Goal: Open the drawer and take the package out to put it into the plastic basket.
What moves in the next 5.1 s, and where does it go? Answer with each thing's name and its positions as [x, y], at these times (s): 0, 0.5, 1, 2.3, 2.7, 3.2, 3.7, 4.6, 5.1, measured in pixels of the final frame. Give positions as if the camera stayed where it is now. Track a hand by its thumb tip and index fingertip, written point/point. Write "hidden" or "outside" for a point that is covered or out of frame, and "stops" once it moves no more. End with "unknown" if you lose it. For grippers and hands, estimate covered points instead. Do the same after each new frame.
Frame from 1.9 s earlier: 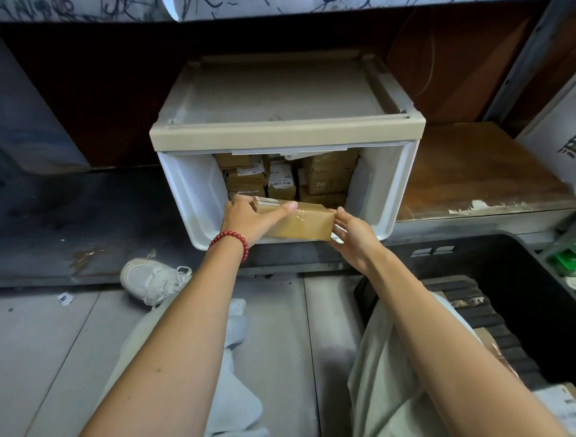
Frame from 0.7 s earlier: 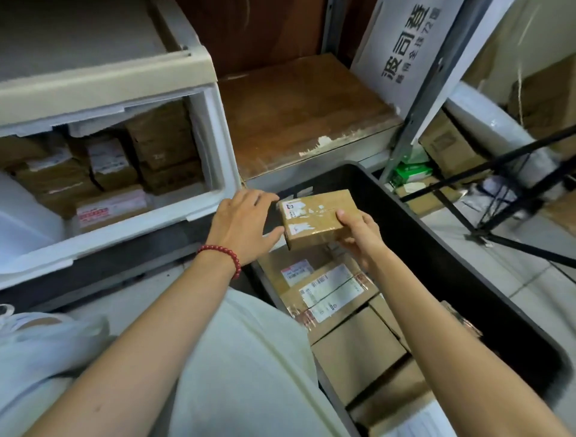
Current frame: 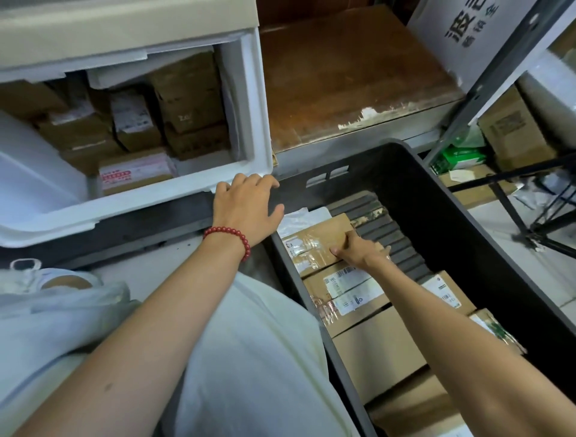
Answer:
small brown box with red-printed white tape: [136, 173] [136, 173] [136, 173] [131, 167] [131, 165] [93, 161] [94, 160] [33, 175] [84, 171]
left hand: [283, 198]/[276, 177] [204, 197]/[189, 174] [89, 204]/[70, 170] [128, 181]/[109, 177] [126, 174]/[117, 178] [80, 168]/[48, 163] [57, 160]/[23, 139] outside [23, 160]/outside
right hand: [331, 245]/[347, 233] [263, 184]/[288, 173] [132, 200]/[172, 176] [138, 174]/[162, 167] [136, 164]/[162, 165] [112, 154]/[128, 148] [123, 161]/[144, 148] [166, 126]/[120, 134] [166, 129]/[148, 129]

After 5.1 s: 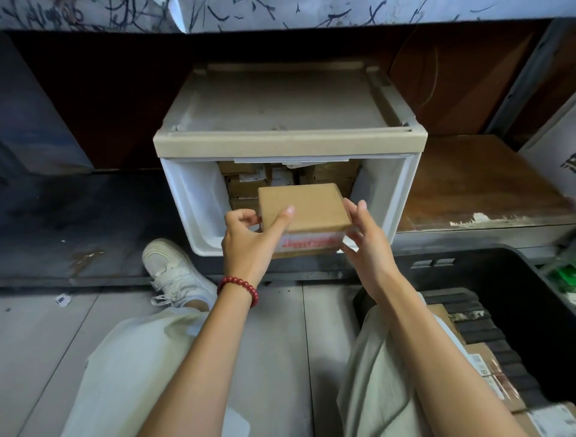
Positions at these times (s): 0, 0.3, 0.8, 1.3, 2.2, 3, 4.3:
small brown box with red-printed white tape: [303, 218] [343, 218] [451, 251] [431, 276] [408, 283] stops
left hand: [288, 206]/[258, 209] [331, 234]/[301, 207] [440, 266]/[413, 216] [419, 263]/[412, 243] [385, 260]/[376, 240] [269, 230]/[255, 202] [296, 200]/[292, 159]
right hand: [355, 203]/[335, 200] [368, 210]/[373, 198] [478, 254]/[486, 249] [454, 283]/[471, 262] [405, 267]/[412, 258] [299, 230]/[314, 211] [316, 210]/[337, 194]

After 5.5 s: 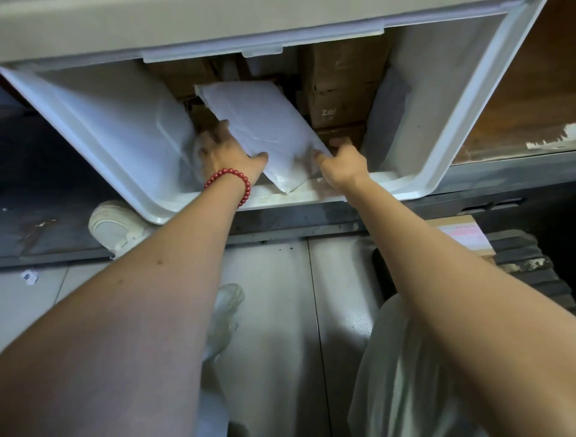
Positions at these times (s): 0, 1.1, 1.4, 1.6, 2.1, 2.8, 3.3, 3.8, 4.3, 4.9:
white padded mailer: [265, 131] [269, 132] [252, 181] [278, 219] [260, 236] [273, 189] [398, 189] outside outside [570, 275]
left hand: [263, 151]/[228, 124] [277, 157]/[237, 135] [249, 223]/[240, 193] [258, 274]/[245, 232] [251, 293]/[203, 219] [200, 196]/[184, 183] [366, 152]/[344, 111] outside outside [548, 225]/[546, 203]
right hand: [318, 148]/[333, 144] [334, 169]/[355, 139] [318, 181]/[345, 171] [316, 207]/[338, 207] [288, 237]/[314, 205] [324, 179]/[340, 151] [502, 150]/[498, 149] outside outside outside

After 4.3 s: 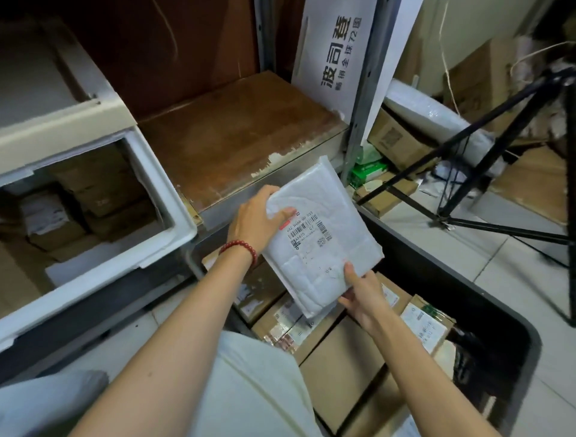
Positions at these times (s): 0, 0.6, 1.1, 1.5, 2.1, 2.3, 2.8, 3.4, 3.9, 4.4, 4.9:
white padded mailer: [319, 237] [317, 241] [310, 251] [313, 250] [312, 242] stops
medium brown box with split shipping label and dark red tape: [292, 326] [292, 326] [292, 326] [292, 326] [292, 312] [290, 313] [290, 315] [293, 309] [278, 321] stops
left hand: [296, 206]/[285, 193] [259, 223]/[257, 210] [242, 229]/[239, 216] [232, 230]/[229, 219] [227, 235]/[222, 223] [233, 234]/[230, 222] [238, 234]/[233, 222] [240, 237]/[234, 224] [179, 255]/[172, 241] outside outside
right hand: [344, 262]/[341, 260] [337, 242]/[345, 247] [318, 256]/[359, 246] [317, 266]/[347, 260] [312, 276]/[328, 268] [310, 287]/[328, 271] [321, 297]/[325, 268] [319, 279]/[324, 264] [268, 262]/[280, 234] [28, 286]/[57, 246] [27, 285]/[52, 251]

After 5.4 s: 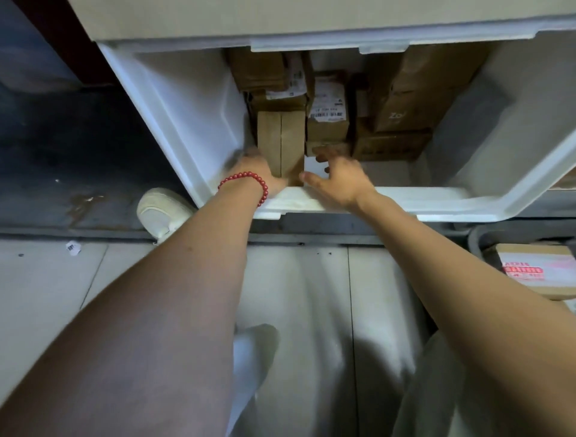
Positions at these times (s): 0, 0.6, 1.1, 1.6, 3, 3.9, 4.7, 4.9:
small brown box with wraparound white barcode label: [281, 144] [293, 129] [360, 186] [394, 211] [392, 182] outside outside outside
left hand: [287, 174]/[259, 156] [294, 151]/[260, 116] [374, 186]/[343, 163] [429, 207]/[406, 136] [412, 187]/[368, 115] outside outside outside
right hand: [300, 171]/[314, 153] [300, 168]/[314, 149] [380, 199]/[372, 193] [423, 213]/[390, 204] [450, 183]/[455, 169] outside outside outside

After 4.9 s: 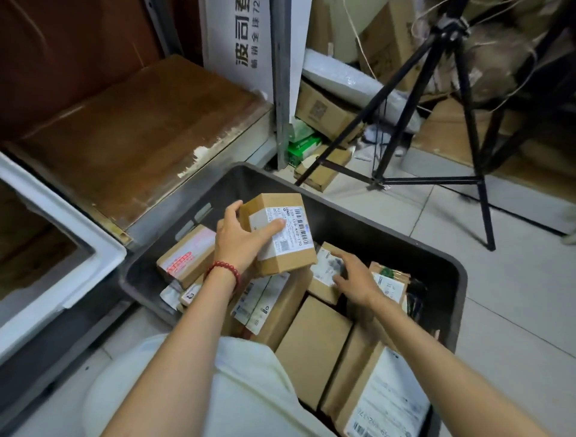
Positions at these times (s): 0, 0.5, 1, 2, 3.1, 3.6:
small brown box with wraparound white barcode label: [279, 232] [271, 232] [267, 234] [288, 223] [301, 236] [298, 232]
small brown box with square white label: [328, 270] [335, 275] [342, 264] [328, 262] stops
left hand: [282, 220]/[242, 198] [275, 221]/[236, 198] [273, 223]/[232, 200] [285, 237]/[263, 208] [291, 251]/[285, 229] [228, 251]/[222, 233]
right hand: [330, 274]/[331, 250] [314, 274]/[319, 268] [301, 278]/[293, 266] [305, 227]/[309, 211] [310, 253]/[312, 243] [270, 247]/[279, 226]

